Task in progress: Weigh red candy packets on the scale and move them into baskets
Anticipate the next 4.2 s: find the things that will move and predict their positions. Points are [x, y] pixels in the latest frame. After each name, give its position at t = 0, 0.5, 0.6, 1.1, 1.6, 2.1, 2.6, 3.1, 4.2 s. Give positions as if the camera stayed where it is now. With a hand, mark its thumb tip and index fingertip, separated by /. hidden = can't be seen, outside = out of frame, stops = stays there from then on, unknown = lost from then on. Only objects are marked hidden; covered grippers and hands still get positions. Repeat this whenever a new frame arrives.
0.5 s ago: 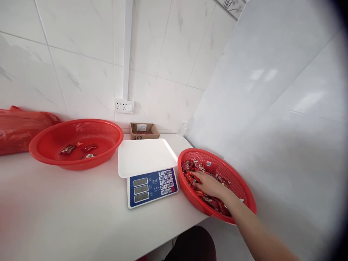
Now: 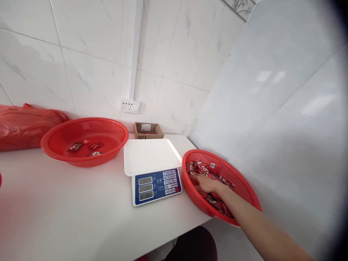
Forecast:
small orange-red candy packet: hidden hidden hidden hidden [171, 157] [163, 151] stops
red candy packet with white logo: hidden hidden hidden hidden hidden hidden [201, 163] [162, 160] [162, 160]
right hand: [193, 188]/[184, 176] [191, 186]/[187, 178] [196, 184]/[190, 177] [195, 156]/[195, 159] [165, 153]/[165, 148] [188, 157]/[190, 163] [199, 168]/[198, 158] [184, 148]/[185, 143] [190, 175]/[189, 163]

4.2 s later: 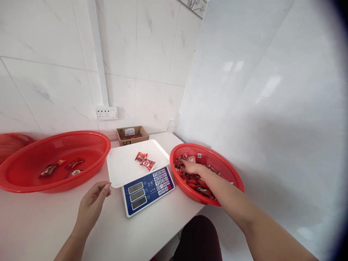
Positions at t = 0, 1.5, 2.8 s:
red candy packet with white logo: hidden [176, 148] [148, 153]
right hand: [180, 170]/[178, 159] [177, 150]/[176, 150] [206, 169]/[200, 160]

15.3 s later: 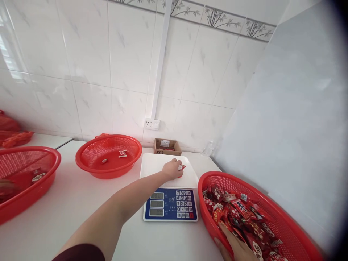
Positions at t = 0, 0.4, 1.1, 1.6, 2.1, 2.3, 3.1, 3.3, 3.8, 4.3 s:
bunch of red and white candy packets: [181, 168] [137, 144] [113, 160] stops
red and white candy packet: hidden hidden hidden hidden hidden [226, 195] [209, 171] [180, 169] [171, 161] [171, 161]
red packet with gold edges: hidden hidden hidden hidden hidden hidden [210, 183] [192, 173] [180, 171] [177, 173]
left hand: [183, 171]/[181, 165] [143, 146]/[139, 141] [137, 191]/[140, 189] stops

